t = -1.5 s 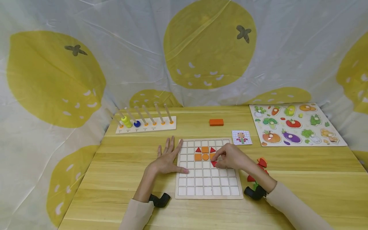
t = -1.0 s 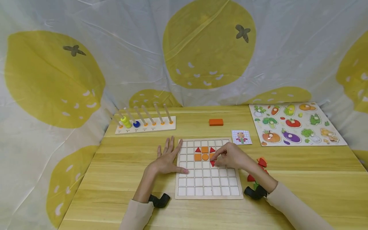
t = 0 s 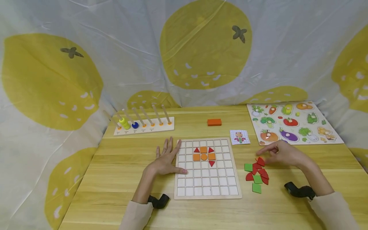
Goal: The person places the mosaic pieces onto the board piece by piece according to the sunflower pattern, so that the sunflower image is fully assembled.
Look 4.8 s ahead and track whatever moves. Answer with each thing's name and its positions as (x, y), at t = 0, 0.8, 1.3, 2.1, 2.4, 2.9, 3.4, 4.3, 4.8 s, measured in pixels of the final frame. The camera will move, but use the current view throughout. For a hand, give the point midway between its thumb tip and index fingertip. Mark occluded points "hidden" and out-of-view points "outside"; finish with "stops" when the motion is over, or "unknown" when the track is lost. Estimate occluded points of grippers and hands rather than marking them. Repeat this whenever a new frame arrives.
orange square tile: (258, 159) (260, 158) (247, 152) (212, 159) (207, 164) stops
red quarter-circle tile: (261, 162) (256, 160) (243, 154) hidden hidden hidden hidden (231, 158) (232, 159)
right hand: (257, 159) (255, 160) (243, 154) (211, 161) (205, 165) (203, 166) (202, 165) (228, 156) (229, 161)

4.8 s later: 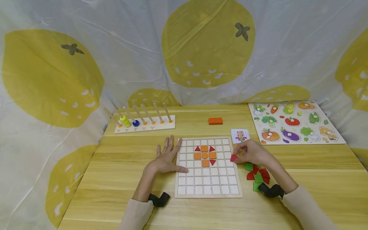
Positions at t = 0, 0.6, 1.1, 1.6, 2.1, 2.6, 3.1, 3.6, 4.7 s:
red quarter-circle tile: (233, 158) (234, 159) (234, 160) (242, 154) stops
red triangle tile: hidden hidden hidden hidden hidden hidden (267, 164) (262, 155) (198, 163)
right hand: (230, 160) (231, 161) (232, 161) (239, 156) (254, 163) (264, 174) (264, 166) (257, 158) (194, 165)

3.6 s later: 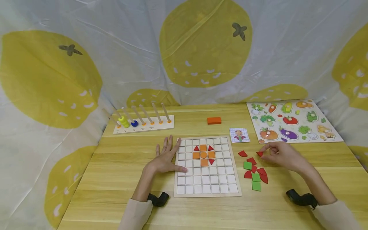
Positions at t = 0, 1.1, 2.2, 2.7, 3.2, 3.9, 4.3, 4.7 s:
red triangle tile: (260, 154) (197, 162) stops
green square tile: (247, 165) (247, 165) (247, 165) (243, 162) (244, 163) (208, 165) stops
right hand: (256, 157) (193, 164) (233, 155) (241, 164) (242, 165) (207, 167) (205, 168) (203, 168)

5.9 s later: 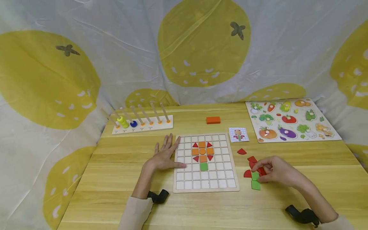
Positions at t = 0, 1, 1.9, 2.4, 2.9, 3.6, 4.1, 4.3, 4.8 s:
green square tile: (255, 176) (249, 171) (220, 170) (208, 174) (206, 175) stops
right hand: (251, 177) (248, 174) (220, 172) (205, 176) (204, 176) (201, 176) (210, 172) (225, 168) (250, 181)

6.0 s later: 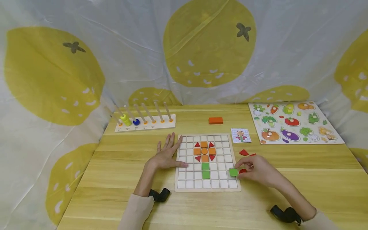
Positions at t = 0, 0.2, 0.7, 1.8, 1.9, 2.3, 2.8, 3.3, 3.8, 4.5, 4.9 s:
green square tile: (233, 172) (219, 178) (209, 183) stops
right hand: (232, 174) (218, 180) (208, 185) (205, 186) (205, 186) (204, 186) (204, 186) (208, 177) (238, 153) stops

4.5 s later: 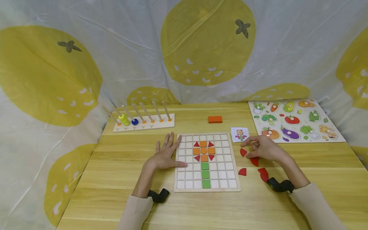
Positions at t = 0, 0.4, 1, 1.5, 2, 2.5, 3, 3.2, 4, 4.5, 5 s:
red quarter-circle tile: (243, 153) (242, 153) (217, 163) (215, 166) stops
red quarter-circle tile: (254, 156) (254, 156) (254, 156) (254, 156) (254, 156) (254, 156) (254, 156) (254, 155) (250, 156) (248, 155) (223, 163)
right hand: (240, 153) (240, 154) (216, 165) (212, 167) (211, 167) (224, 160) (246, 160) (251, 158) (247, 158) (245, 158) (222, 167)

